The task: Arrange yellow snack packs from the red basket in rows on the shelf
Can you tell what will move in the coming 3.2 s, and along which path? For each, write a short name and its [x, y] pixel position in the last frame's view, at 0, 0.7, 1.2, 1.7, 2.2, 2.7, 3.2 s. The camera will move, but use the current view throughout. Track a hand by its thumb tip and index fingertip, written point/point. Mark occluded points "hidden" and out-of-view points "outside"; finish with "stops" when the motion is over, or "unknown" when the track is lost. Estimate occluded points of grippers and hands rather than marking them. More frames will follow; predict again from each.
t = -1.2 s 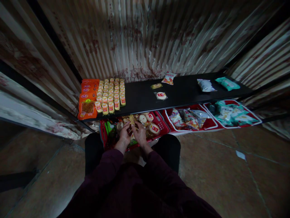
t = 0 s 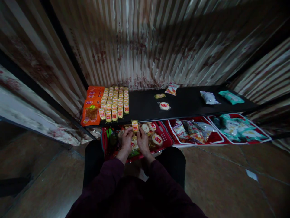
yellow snack pack with red label: [135, 126] [129, 114] [128, 112] stops
left hand: [133, 133]/[133, 129] [127, 122]/[128, 116] [125, 120]/[126, 114] [124, 119]/[126, 113] [125, 120]/[127, 113] [125, 122]/[127, 114] [126, 126]/[129, 120]
right hand: [138, 131]/[136, 127] [132, 119]/[131, 115] [130, 117]/[130, 114] [129, 116]/[129, 114] [129, 116]/[129, 112] [129, 116]/[129, 113] [131, 120]/[130, 115]

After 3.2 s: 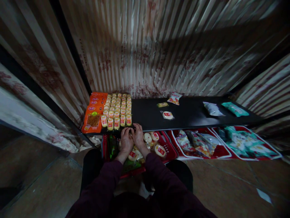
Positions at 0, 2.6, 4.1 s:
left hand: [128, 135]/[131, 129] [132, 162]/[136, 158] [134, 153]/[133, 153]
right hand: [133, 129]/[133, 124] [140, 153]/[137, 154] [141, 147]/[137, 145]

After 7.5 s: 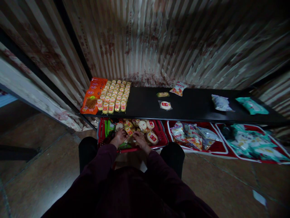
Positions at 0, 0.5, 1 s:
left hand: [123, 129]/[126, 131] [131, 131]/[130, 131] [130, 127]/[128, 127]

